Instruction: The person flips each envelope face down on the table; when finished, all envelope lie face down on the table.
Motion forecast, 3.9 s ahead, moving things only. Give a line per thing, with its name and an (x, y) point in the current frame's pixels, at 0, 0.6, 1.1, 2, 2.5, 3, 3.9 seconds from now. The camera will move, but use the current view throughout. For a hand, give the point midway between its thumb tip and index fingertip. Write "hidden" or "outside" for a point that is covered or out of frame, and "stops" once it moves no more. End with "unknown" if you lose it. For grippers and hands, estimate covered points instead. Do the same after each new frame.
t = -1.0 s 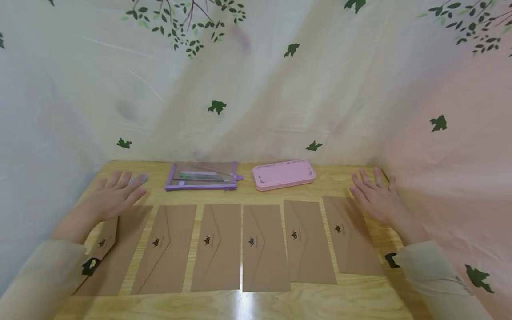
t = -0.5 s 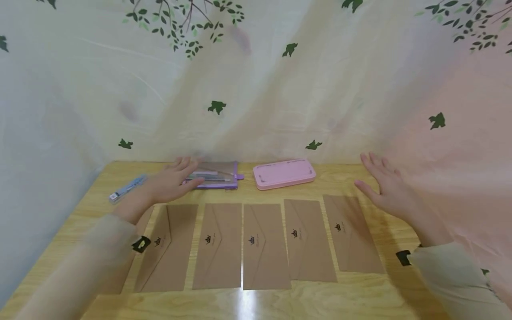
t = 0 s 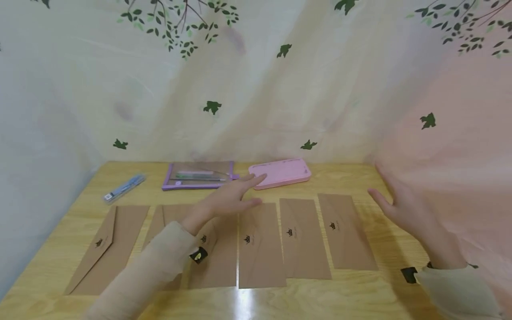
left hand: (265, 188) (313, 212) (325, 217) (330, 221) (330, 221) (328, 216) (333, 220)
right hand: (373, 177) (365, 205) (362, 215) stops

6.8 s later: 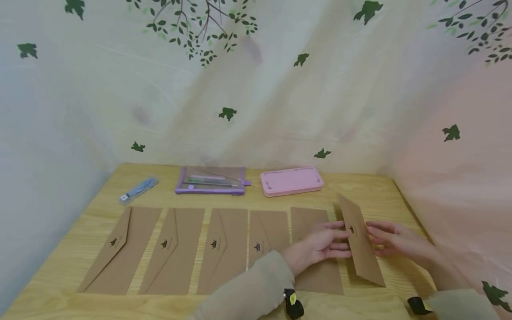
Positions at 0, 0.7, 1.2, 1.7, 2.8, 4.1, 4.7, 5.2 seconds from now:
left hand: (349, 228) (352, 226) (354, 227) (353, 229) (350, 232) (351, 236) (347, 225) (307, 214)
right hand: (368, 225) (366, 226) (359, 222) (364, 218) (378, 223) (380, 229) (381, 224) (353, 217)

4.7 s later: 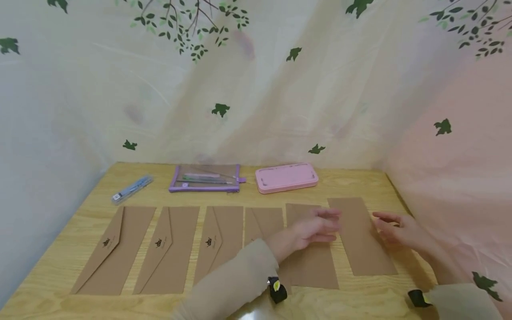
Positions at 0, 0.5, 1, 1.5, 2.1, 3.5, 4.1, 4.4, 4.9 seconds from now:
left hand: (341, 219) (302, 210) (288, 222) (289, 223) stops
right hand: (375, 218) (348, 212) (331, 219) stops

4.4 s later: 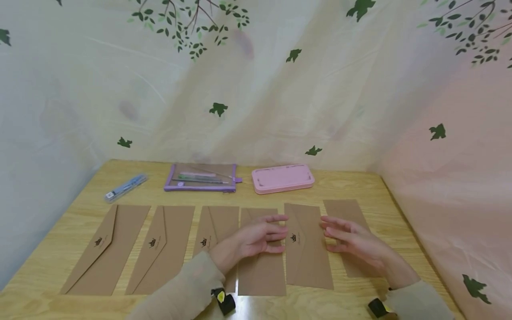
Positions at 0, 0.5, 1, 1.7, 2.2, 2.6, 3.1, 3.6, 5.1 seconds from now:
right hand: (325, 224) (326, 224) (326, 224) (325, 224) (321, 225) (319, 224) (314, 224) (314, 225) (307, 224)

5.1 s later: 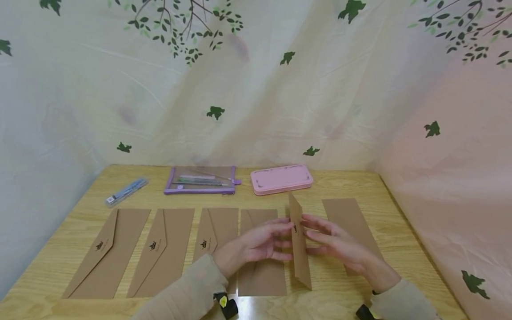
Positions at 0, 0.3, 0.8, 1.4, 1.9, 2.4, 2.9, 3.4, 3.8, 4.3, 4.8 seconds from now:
brown paper envelope: (299, 241) (300, 241) (302, 241) (304, 241) (305, 239) (308, 238) stops
right hand: (306, 224) (304, 224) (304, 224) (306, 222) (308, 221) (313, 220) (322, 221) (326, 224) (327, 225) stops

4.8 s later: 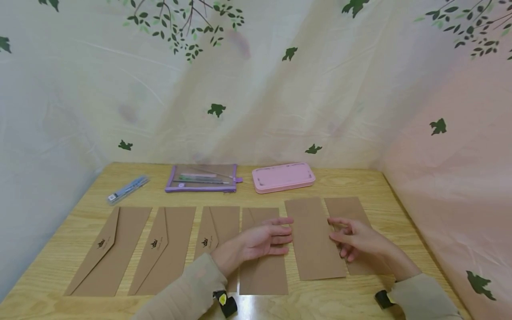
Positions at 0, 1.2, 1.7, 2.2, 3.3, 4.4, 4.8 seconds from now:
left hand: (292, 225) (284, 216) (260, 211) (249, 215) (243, 225) stops
right hand: (330, 227) (328, 224) (311, 217) (292, 222) (282, 227) unknown

